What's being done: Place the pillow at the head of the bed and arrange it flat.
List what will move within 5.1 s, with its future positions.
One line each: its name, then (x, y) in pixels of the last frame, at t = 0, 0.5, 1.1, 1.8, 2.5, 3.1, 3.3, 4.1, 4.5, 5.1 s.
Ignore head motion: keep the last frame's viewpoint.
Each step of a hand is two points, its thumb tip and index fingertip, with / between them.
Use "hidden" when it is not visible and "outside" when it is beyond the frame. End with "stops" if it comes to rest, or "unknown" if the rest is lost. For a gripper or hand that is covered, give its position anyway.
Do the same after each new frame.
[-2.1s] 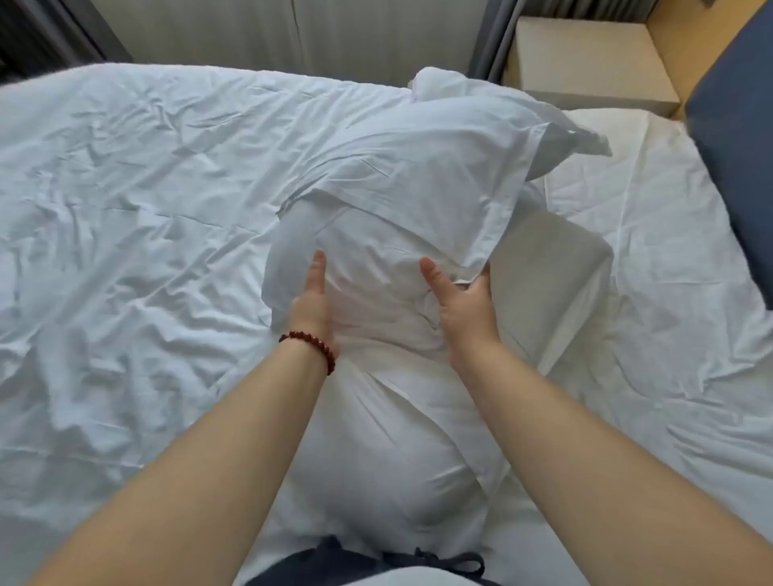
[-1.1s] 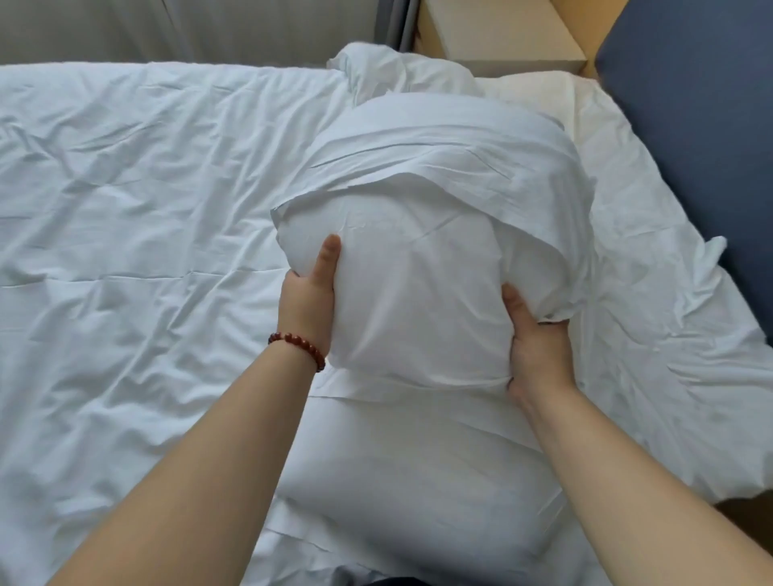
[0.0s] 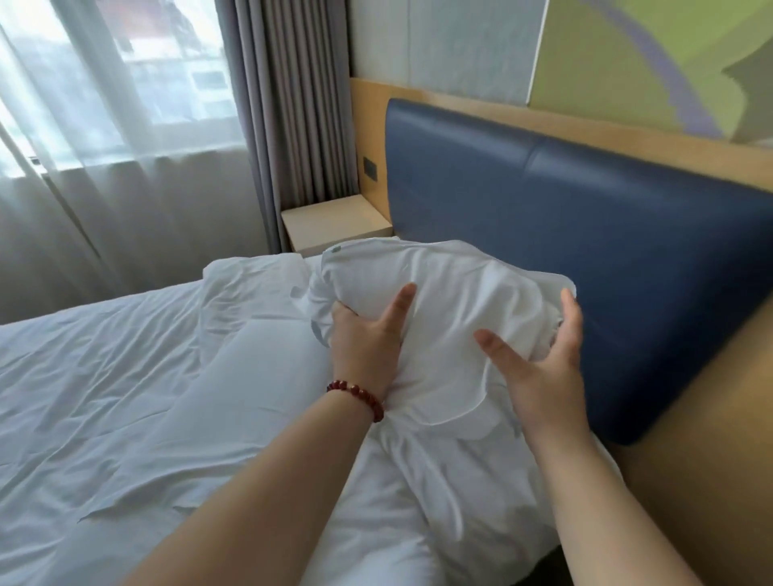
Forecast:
soft wrinkled white pillow: (441, 326) (420, 259) (434, 239) (424, 255) (406, 271) (398, 270) (385, 270) (363, 245) (357, 235) (360, 235)
left hand: (409, 285)/(359, 287) (394, 214)/(362, 180) (377, 167)/(387, 167) (367, 266)/(365, 267) (363, 304)/(364, 341) (363, 289)/(356, 312) (344, 269)/(335, 288) (312, 242)/(297, 260) (312, 238)/(300, 254) (359, 259)/(348, 255)
right hand: (476, 329)/(553, 287) (454, 219)/(485, 217) (409, 210)/(417, 175) (397, 230)/(402, 199) (386, 240)/(397, 212) (377, 247)/(394, 216) (377, 235)/(398, 219) (382, 204)/(405, 199) (397, 211)/(417, 213) (417, 204)/(423, 216)

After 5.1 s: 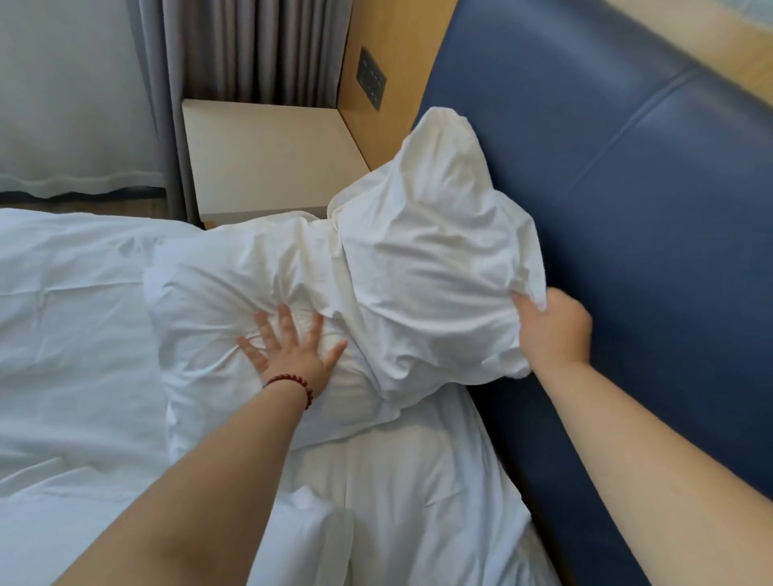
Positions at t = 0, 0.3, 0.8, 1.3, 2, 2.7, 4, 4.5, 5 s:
soft wrinkled white pillow: (356, 296) (365, 304) (430, 302) (410, 283) (363, 283) (376, 303) (383, 320) (372, 327) (361, 325)
left hand: (341, 340)/(314, 309) (333, 347)/(310, 320) (504, 290)/(487, 247) (466, 275)/(447, 251) (376, 301)/(362, 276) (426, 309)/(403, 275) (331, 431)/(327, 430) (252, 449)/(256, 450) (189, 473)/(189, 466)
right hand: (519, 288)/(525, 320) (507, 315)/(520, 317) (614, 305)/(592, 315) (468, 269)/(493, 240) (474, 270)/(505, 240) (477, 330)/(527, 307) (396, 408)/(397, 409) (334, 437)/(326, 445) (287, 442)/(287, 440)

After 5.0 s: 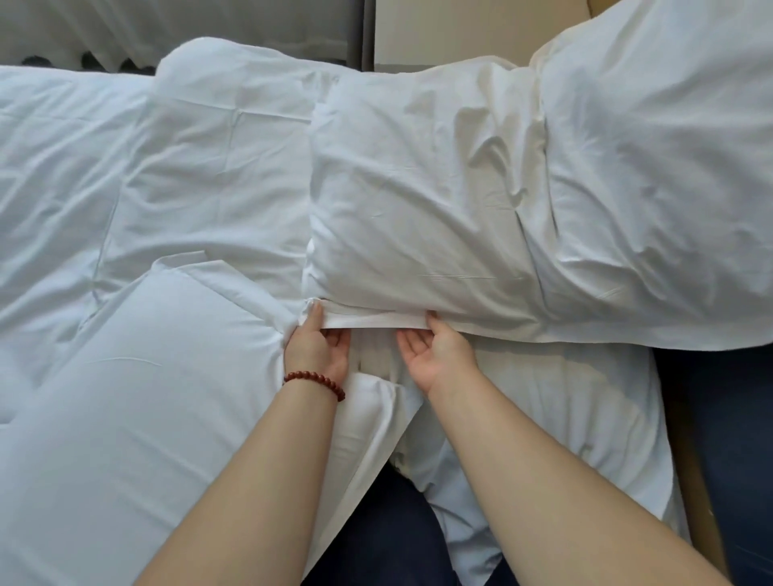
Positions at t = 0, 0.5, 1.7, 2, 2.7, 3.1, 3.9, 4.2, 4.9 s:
soft wrinkled white pillow: (543, 199) (543, 197) (514, 192) (509, 182) (504, 191) (524, 185) (563, 195) (558, 190) (563, 208)
left hand: (327, 302)/(328, 298) (321, 307)/(320, 294) (293, 248)/(299, 259) (299, 197)/(293, 228) (317, 122)/(326, 152) (315, 109)/(314, 103) (449, 140)/(434, 106) (460, 143)/(444, 107) (477, 182)/(448, 148)
right hand: (419, 309)/(419, 310) (433, 329)/(421, 337) (375, 229)/(391, 187) (352, 210)/(369, 168) (376, 170)/(397, 132) (374, 166)/(392, 131) (499, 93)/(525, 69) (506, 101)/(523, 80) (505, 180)/(527, 144)

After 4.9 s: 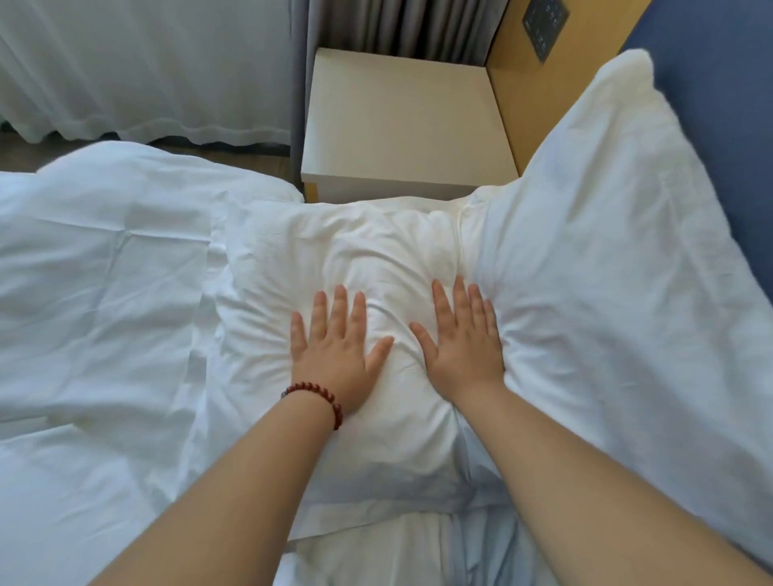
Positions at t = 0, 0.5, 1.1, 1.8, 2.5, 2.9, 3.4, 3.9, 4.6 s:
soft wrinkled white pillow: (483, 344) (476, 349) (507, 366) (522, 371) (514, 364) (512, 369) (505, 408) (457, 501) (457, 501)
left hand: (384, 332)/(356, 288) (386, 382)/(352, 330) (506, 362)/(484, 308) (552, 341)/(520, 295) (474, 353)/(455, 306) (410, 430)/(389, 369) (380, 529)/(367, 458) outside outside
right hand: (416, 324)/(440, 282) (414, 388)/(440, 339) (573, 436)/(616, 373) (757, 356)/outside (565, 391)/(585, 320) (466, 427)/(476, 370) (434, 533)/(476, 466) outside outside

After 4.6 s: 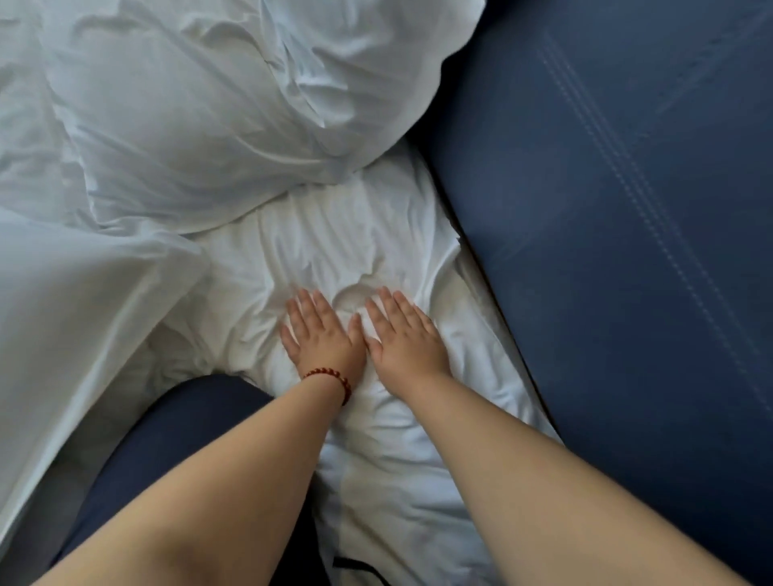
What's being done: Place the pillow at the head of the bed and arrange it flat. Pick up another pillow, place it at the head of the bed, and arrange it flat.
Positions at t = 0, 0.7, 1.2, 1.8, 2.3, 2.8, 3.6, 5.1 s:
firm smooth white pillow: (66, 326) (66, 326) (66, 326) (66, 326) (66, 326) (58, 445) outside hidden
left hand: (352, 313)/(309, 292) (352, 310)/(313, 287) (361, 426)/(334, 384) outside outside outside unknown
right hand: (368, 329)/(372, 290) (379, 340)/(378, 304) (371, 393)/(382, 349) outside/(306, 558) outside outside unknown

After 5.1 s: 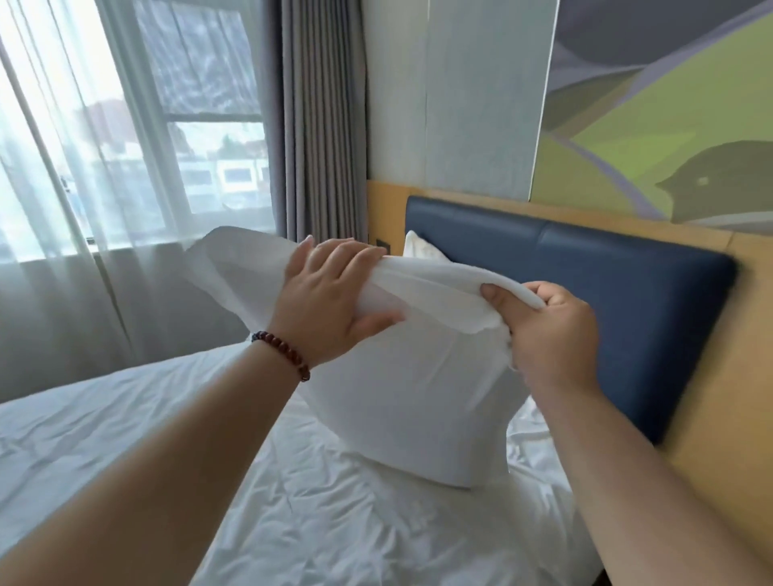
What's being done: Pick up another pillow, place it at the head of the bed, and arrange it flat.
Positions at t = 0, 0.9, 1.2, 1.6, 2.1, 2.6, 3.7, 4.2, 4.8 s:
firm smooth white pillow: (399, 356) (443, 331) (491, 319) (494, 345) (473, 373) (473, 390) (481, 384) (484, 387) (480, 381)
left hand: (403, 305)/(375, 257) (480, 237)/(461, 240) (537, 234)/(524, 233) (533, 297)/(523, 275) (512, 353)/(501, 333) (495, 377)/(481, 358) (425, 413)/(408, 429) (407, 444)/(408, 453) (432, 429)/(435, 465)
right hand: (485, 281)/(504, 311) (546, 248)/(558, 252) (589, 251)/(597, 261) (579, 284)/(587, 285) (549, 331)/(566, 324) (517, 385)/(553, 385) (464, 426)/(468, 449) (471, 444)/(474, 464) (499, 422)/(535, 435)

